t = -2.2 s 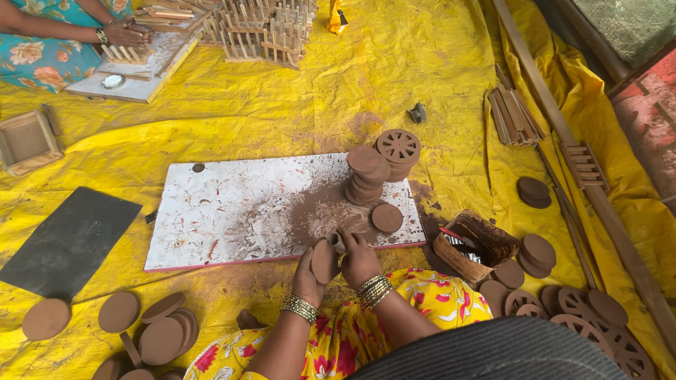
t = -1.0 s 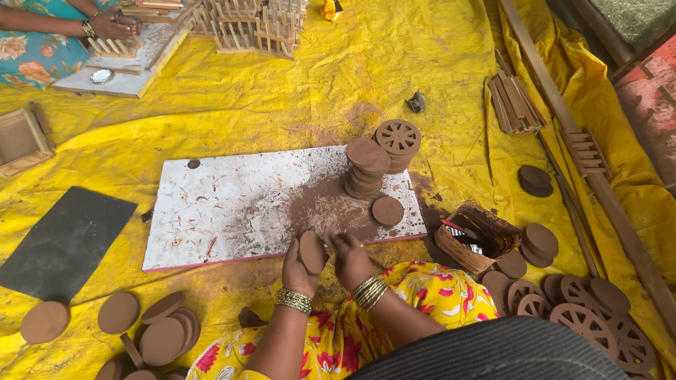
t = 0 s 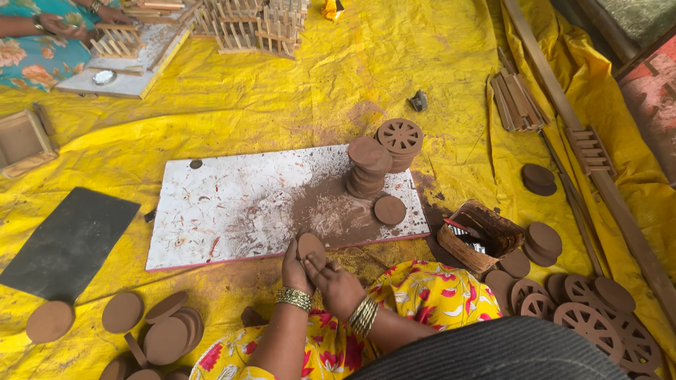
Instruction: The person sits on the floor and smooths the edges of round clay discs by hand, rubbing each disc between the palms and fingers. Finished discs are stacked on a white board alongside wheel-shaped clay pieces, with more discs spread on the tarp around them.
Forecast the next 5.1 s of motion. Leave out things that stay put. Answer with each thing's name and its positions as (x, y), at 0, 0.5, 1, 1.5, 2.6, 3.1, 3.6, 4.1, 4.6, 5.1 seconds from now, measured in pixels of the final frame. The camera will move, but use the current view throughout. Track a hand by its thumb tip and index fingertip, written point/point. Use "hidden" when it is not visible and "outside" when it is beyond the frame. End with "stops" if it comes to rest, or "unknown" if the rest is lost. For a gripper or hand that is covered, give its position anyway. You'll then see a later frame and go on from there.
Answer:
plain round clay disc: (311, 248) (314, 255) (313, 257) (309, 255) (322, 257) (324, 256) (297, 247) (304, 254) (314, 258) (316, 261)
small piece of sandpaper: (324, 253) (322, 257) (328, 253) (323, 263) (322, 267) (338, 239) (305, 277) (312, 270) hidden hidden
left hand: (295, 239)/(309, 230) (297, 241)/(310, 232) (293, 243)/(305, 234) (291, 243)/(302, 233) (309, 245)/(323, 240) (314, 243)/(310, 236) (282, 238)/(289, 239) (286, 240)/(308, 240) (296, 242)/(316, 237) (301, 245)/(318, 236)
right hand: (333, 275)/(313, 249) (330, 278)/(316, 249) (330, 286)/(320, 250) (331, 290)/(321, 256) (329, 281)/(323, 251) (340, 256)/(329, 231) (326, 298)/(305, 269) (322, 293)/(306, 264) (337, 269)/(323, 241) (335, 273)/(322, 244)

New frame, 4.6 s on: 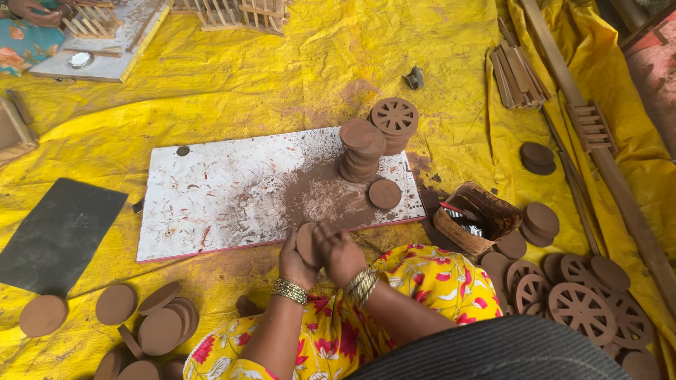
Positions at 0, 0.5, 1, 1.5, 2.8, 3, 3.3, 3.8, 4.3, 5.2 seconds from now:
plain round clay disc: (308, 244) (310, 247) (316, 249) (316, 249) (296, 237) (309, 241) (306, 242) (317, 249) (317, 253) (305, 244)
left hand: (289, 229)/(309, 223) (295, 231)/(312, 222) (299, 233)/(317, 227) (300, 232)/(319, 225) (275, 229)/(290, 217) (286, 229)/(302, 219) (287, 229)/(303, 221) (297, 230)/(313, 223) (309, 228)/(324, 231) (291, 230)/(303, 225)
right hand: (332, 254)/(317, 227) (330, 258)/(316, 229) (333, 253)/(323, 224) (330, 249)/(322, 218) (326, 275)/(312, 242) (336, 262)/(326, 227) (335, 266)/(322, 233) (338, 264)/(328, 230) (327, 269)/(316, 238) (323, 271)/(310, 241)

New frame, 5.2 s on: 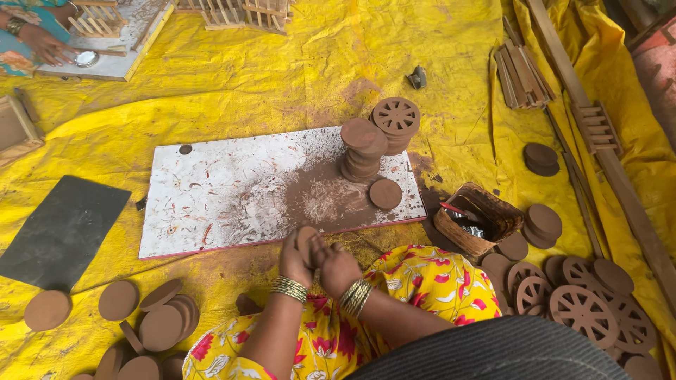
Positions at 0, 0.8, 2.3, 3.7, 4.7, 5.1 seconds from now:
small piece of sandpaper: hidden (310, 266) (334, 234) (314, 252) (313, 256) (317, 252)
left hand: (292, 229)/(304, 224) (283, 229)/(294, 221) (290, 230)/(304, 221) (276, 229)/(287, 216) (291, 228)/(304, 218) (292, 228)/(305, 217)
right hand: (324, 270)/(311, 241) (325, 282)/(313, 249) (336, 255)/(323, 224) (324, 269)/(312, 244) (319, 256)/(315, 252) (324, 254)/(320, 249)

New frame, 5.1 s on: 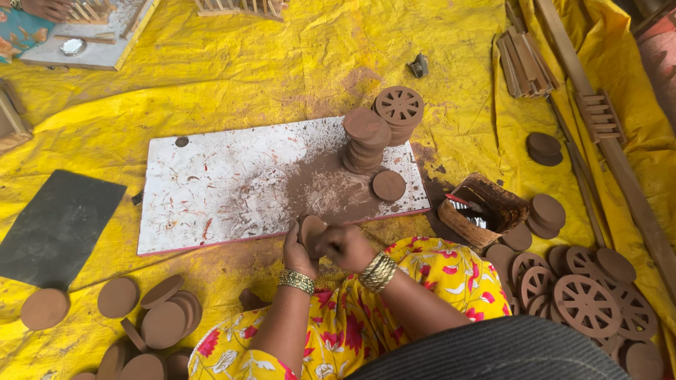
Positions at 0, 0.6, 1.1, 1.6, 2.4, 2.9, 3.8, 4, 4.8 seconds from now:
plain round clay disc: (313, 233) (309, 230) (311, 233) (261, 281) outside outside hidden hidden outside
plain round clay disc: (389, 185) (389, 185) (389, 185) (389, 185) (389, 185) (389, 185) (384, 183) (380, 185) (330, 226)
small piece of sandpaper: (320, 245) (314, 260) (330, 251) (356, 232) (240, 307) (312, 260) (375, 197) (370, 202) (344, 237)
left hand: (293, 222)/(306, 210) (288, 220)/(301, 208) (294, 215)/(304, 206) (241, 263)/(264, 240) outside outside (352, 182)/(348, 180) (355, 181)/(357, 181) (320, 205)/(308, 196)
right hand: (327, 247)/(322, 242) (325, 252)/(316, 247) (327, 247)/(324, 240) (349, 228)/(353, 219) (258, 301)/(249, 287) (324, 266)/(320, 257) (376, 185)/(382, 180) (370, 187)/(376, 181) (342, 240)/(333, 233)

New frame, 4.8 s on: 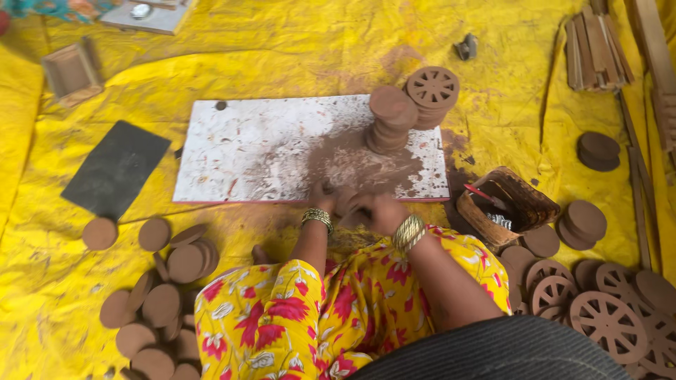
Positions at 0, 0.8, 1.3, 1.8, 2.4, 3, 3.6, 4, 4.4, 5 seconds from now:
plain round clay disc: (348, 203) (270, 180) (247, 191) (324, 208) (334, 203) (344, 214) (333, 214) (343, 219) stops
small piece of sandpaper: (358, 214) hidden hidden (375, 211) (350, 200) hidden hidden hidden hidden hidden
left hand: (343, 182)/(334, 172) (268, 184)/(270, 170) (236, 195)/(230, 184) (317, 205)/(320, 189) (320, 191)/(326, 182) (327, 197)/(340, 192) (319, 202)/(331, 196) (332, 201)/(348, 199) stops
right hand: (355, 217)/(347, 209) (312, 346)/(314, 344) (313, 331)/(305, 316) (368, 194)/(367, 181) (351, 209)/(341, 193) (346, 216)/(340, 189) (340, 236)/(333, 203) (349, 217)/(350, 186) (345, 224)/(345, 193) (350, 221)/(352, 188)

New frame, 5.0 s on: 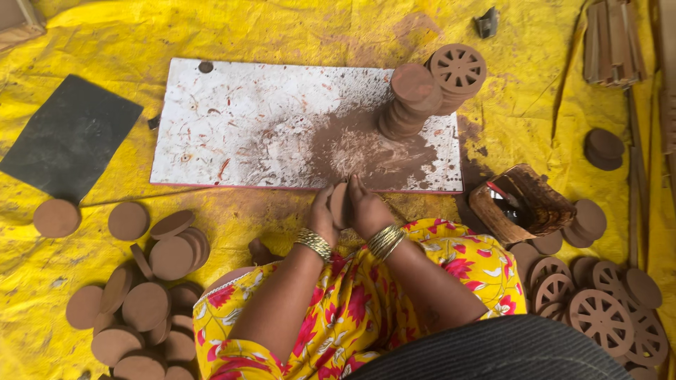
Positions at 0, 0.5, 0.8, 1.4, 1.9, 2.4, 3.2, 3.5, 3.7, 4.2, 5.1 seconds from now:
plain round clay disc: (340, 205) (341, 206) (325, 192) (332, 196) (321, 191) (309, 188) (321, 187) (331, 197) (330, 208) (327, 193) (344, 228)
left hand: (328, 185)/(345, 183) (328, 187)/(344, 186) (310, 182)/(324, 182) (317, 180)/(331, 178) (304, 178)/(318, 175) (287, 180)/(303, 174) (309, 174)/(315, 166) (326, 175)/(335, 185) (340, 182)/(347, 188) (350, 204)/(351, 201) (347, 199)/(345, 193)
right hand: (350, 207)/(354, 172) (349, 205)/(354, 175) (340, 232)/(330, 198) (337, 228)/(326, 195) (332, 233)/(314, 198) (329, 231)/(314, 197) (354, 188)/(350, 163) (351, 197)/(343, 171) (349, 213)/(331, 185) (325, 230)/(321, 196) (344, 202)/(335, 187)

